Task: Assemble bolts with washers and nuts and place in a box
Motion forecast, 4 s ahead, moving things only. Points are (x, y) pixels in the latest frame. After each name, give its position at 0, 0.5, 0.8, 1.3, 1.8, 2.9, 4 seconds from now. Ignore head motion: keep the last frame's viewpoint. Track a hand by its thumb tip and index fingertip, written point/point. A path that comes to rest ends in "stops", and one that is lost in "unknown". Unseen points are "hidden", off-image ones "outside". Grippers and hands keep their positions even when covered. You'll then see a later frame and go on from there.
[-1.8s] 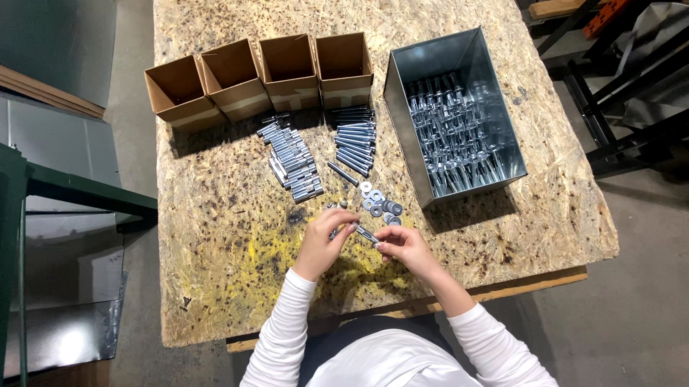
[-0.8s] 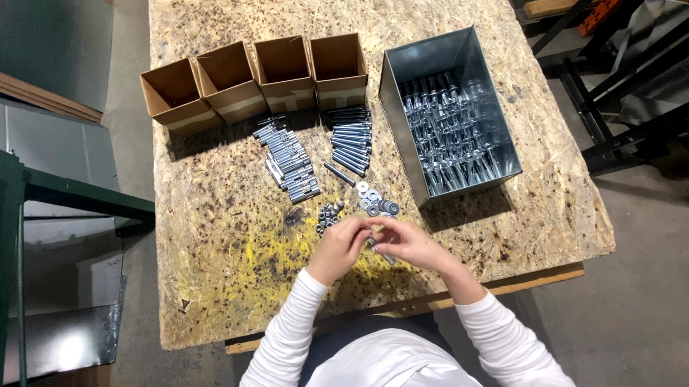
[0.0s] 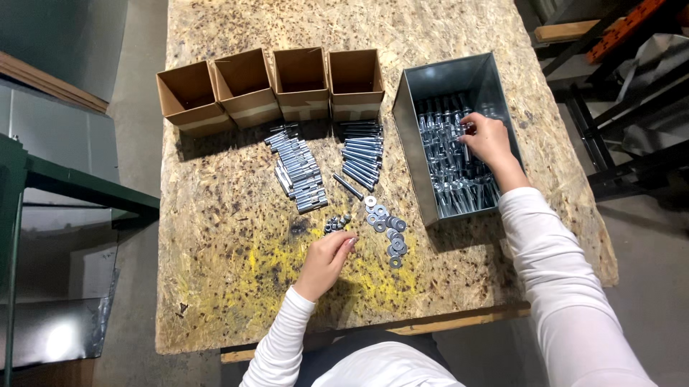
assembled sleeve anchor bolt: (466, 148) (461, 148) (460, 133) (457, 149) (457, 153) stops
long steel bolt: (348, 187) (348, 187) (348, 187) (348, 187) (348, 187) (348, 187) (389, 216)
left hand: (351, 239)/(358, 240) (344, 241)/(351, 243) (343, 241)/(350, 242) (344, 242)/(350, 245) (345, 243)/(350, 245) (325, 222)/(326, 218) (351, 219)/(346, 214)
right hand: (461, 138)/(462, 122) (453, 143)/(454, 125) (456, 124)/(460, 110) (449, 142)/(449, 128) (450, 155)/(450, 138) (368, 188)/(365, 180) (398, 234)/(396, 222)

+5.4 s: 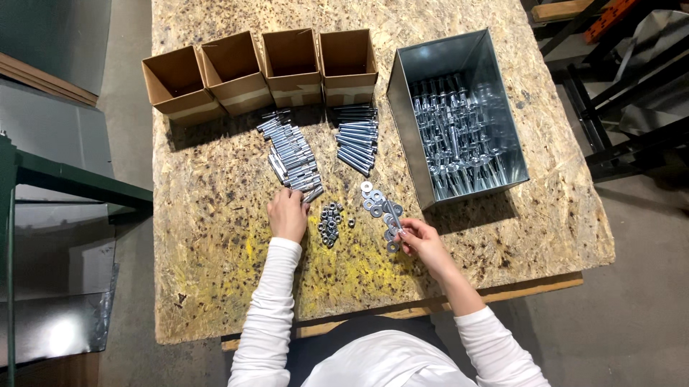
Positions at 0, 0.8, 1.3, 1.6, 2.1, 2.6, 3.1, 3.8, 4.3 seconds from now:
long steel bolt: (394, 216) (366, 228) (374, 238) (402, 220) (406, 223) (396, 226) (369, 221) (379, 221) (369, 224)
steel anchor sleeve: (312, 195) (338, 207) (370, 237) (403, 222) (407, 225) (397, 227) (369, 223) (379, 223) (370, 224)
flat steel washer: (392, 247) hidden hidden hidden hidden (384, 210) (360, 213) (371, 215) (359, 219)
left hand: (307, 207)/(302, 201) (354, 218)/(349, 207) (375, 241)/(373, 229) (387, 239)/(385, 234) (398, 246)/(392, 241) (384, 214)/(382, 211) (362, 216)/(357, 215) (350, 228)/(351, 225) (353, 221)/(353, 211)
right hand: (401, 234)/(397, 223) (376, 240)/(370, 228) (389, 247)/(386, 233) (413, 233)/(410, 223) (417, 238)/(414, 229) (405, 237)/(404, 229) (378, 234)/(375, 219) (388, 235)/(386, 222) (384, 234)/(381, 220)

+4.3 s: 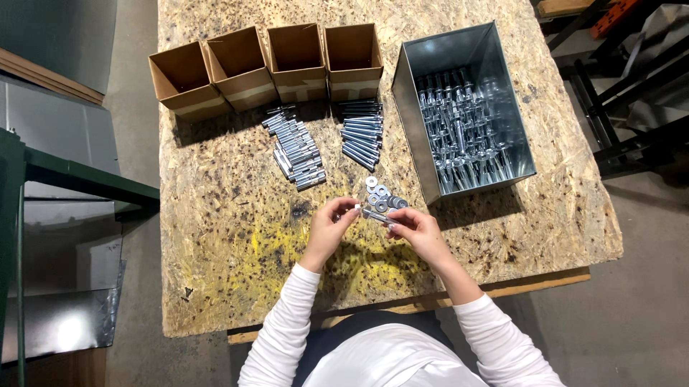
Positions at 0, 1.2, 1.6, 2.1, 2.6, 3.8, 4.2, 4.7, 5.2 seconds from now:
long steel bolt: (376, 216) (369, 226) (375, 224) (372, 224) (372, 226) (373, 229) (389, 246) (494, 115) (479, 138)
steel anchor sleeve: (377, 216) (369, 226) (376, 224) (373, 224) (373, 226) (374, 229) (390, 247) (494, 117) (479, 141)
flat steel washer: (365, 212) (356, 227) (363, 222) (360, 224) (360, 225) (360, 228) (377, 235) (493, 104) hidden
small steel hex nut: (356, 206) (351, 227) (359, 221) (356, 223) (356, 224) (356, 228) (375, 232) (493, 100) hidden
left hand: (359, 213)/(359, 204) (347, 225)/(356, 227) (360, 222)/(362, 220) (357, 226)/(358, 219) (353, 225)/(355, 217) (357, 227)/(357, 231) (375, 230)/(375, 232) (362, 232)/(368, 235) (360, 230)/(366, 234)
right hand: (390, 227)/(387, 214) (386, 234)/(380, 225) (389, 232)/(383, 220) (389, 232)/(384, 222) (390, 234)/(383, 223) (388, 236)/(382, 227) (387, 251)/(372, 226) (486, 115)/(495, 96) (468, 136)/(472, 118)

